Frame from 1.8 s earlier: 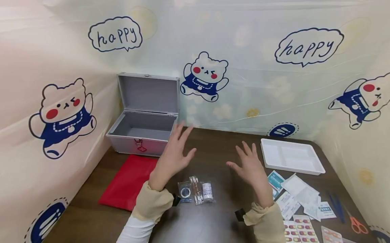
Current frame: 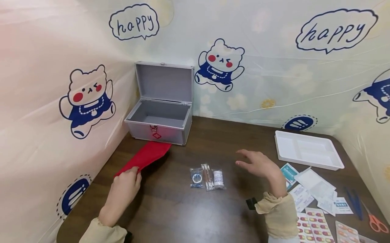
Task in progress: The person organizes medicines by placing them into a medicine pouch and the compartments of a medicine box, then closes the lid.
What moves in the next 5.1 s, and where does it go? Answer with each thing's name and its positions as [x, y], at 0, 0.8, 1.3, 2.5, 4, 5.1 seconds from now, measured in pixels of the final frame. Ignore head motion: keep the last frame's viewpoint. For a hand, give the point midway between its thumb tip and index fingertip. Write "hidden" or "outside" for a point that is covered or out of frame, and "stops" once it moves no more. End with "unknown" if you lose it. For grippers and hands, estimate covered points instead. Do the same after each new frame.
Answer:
red first aid pouch: [144, 159] [165, 151] [169, 150] [174, 152] [179, 151] [177, 150]
wrapped white bandage roll: [219, 178] [219, 178] [217, 177] [218, 164] [189, 138] [179, 147]
left hand: [132, 176] [143, 155] [149, 153] [159, 153] [168, 152] [167, 151]
right hand: [231, 159] [225, 162] [211, 173] [214, 160] [188, 137] [180, 146]

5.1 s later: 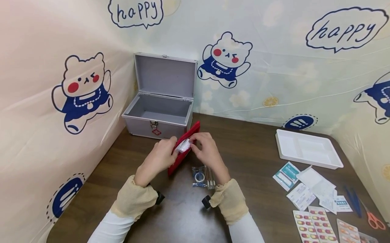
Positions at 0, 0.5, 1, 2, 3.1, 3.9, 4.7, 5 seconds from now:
packet of cotton swabs: [210, 178] [210, 178] [210, 178] [211, 176] [213, 171] [204, 141] [187, 143] [185, 144]
right hand: [184, 144] [178, 154] [181, 147] [204, 171] [210, 161] [206, 135] [189, 134] [186, 135]

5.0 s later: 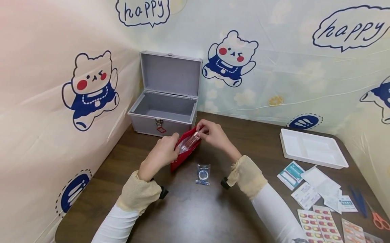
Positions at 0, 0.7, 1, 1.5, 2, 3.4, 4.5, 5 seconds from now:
tape roll in clear wrapper: [204, 175] [204, 175] [204, 175] [204, 175] [204, 175] [203, 175] [205, 144] [197, 133]
right hand: [191, 133] [186, 140] [184, 142] [185, 142] [188, 140] [198, 173] [201, 142] [193, 132]

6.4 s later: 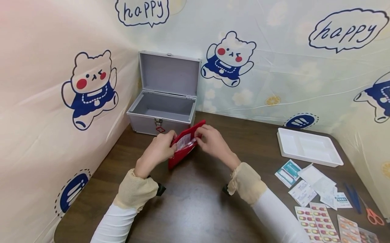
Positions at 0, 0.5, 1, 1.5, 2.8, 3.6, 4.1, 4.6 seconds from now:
red first aid pouch: [185, 145] [190, 143] [193, 144] [193, 145] [194, 148] [194, 150] stops
left hand: [170, 143] [174, 142] [173, 146] [168, 155] [169, 155] [170, 156] [167, 157] [166, 157]
right hand: [190, 139] [169, 157] [171, 158] [172, 158] [184, 153] [200, 147] [211, 141] [214, 140]

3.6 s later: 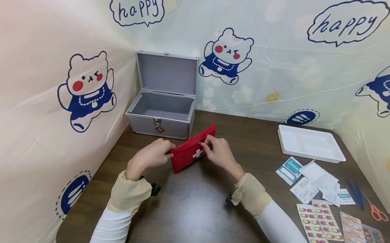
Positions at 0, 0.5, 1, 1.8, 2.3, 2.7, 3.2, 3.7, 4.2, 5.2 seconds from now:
red first aid pouch: [193, 149] [193, 150] [192, 152] [193, 138] [184, 114] [170, 101] [165, 106] [165, 109] [165, 111] [169, 117]
left hand: [168, 156] [165, 157] [165, 157] [161, 137] [153, 115] [140, 97] [142, 101] [142, 105] [144, 110] [147, 105]
right hand: [199, 146] [210, 140] [213, 139] [210, 136] [202, 111] [183, 101] [176, 106] [175, 109] [177, 114] [188, 115]

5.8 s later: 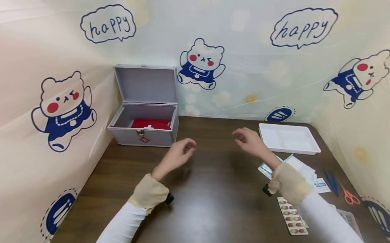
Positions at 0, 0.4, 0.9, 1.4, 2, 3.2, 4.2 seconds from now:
white compartment tray: [289, 138] [289, 138] [292, 139] [287, 137] [245, 133] [220, 169] [218, 169]
left hand: [189, 148] [235, 142] [261, 134] [258, 137] [215, 130] [185, 167] [183, 170]
right hand: [229, 137] [290, 135] [313, 136] [307, 137] [262, 136] [241, 169] [290, 160]

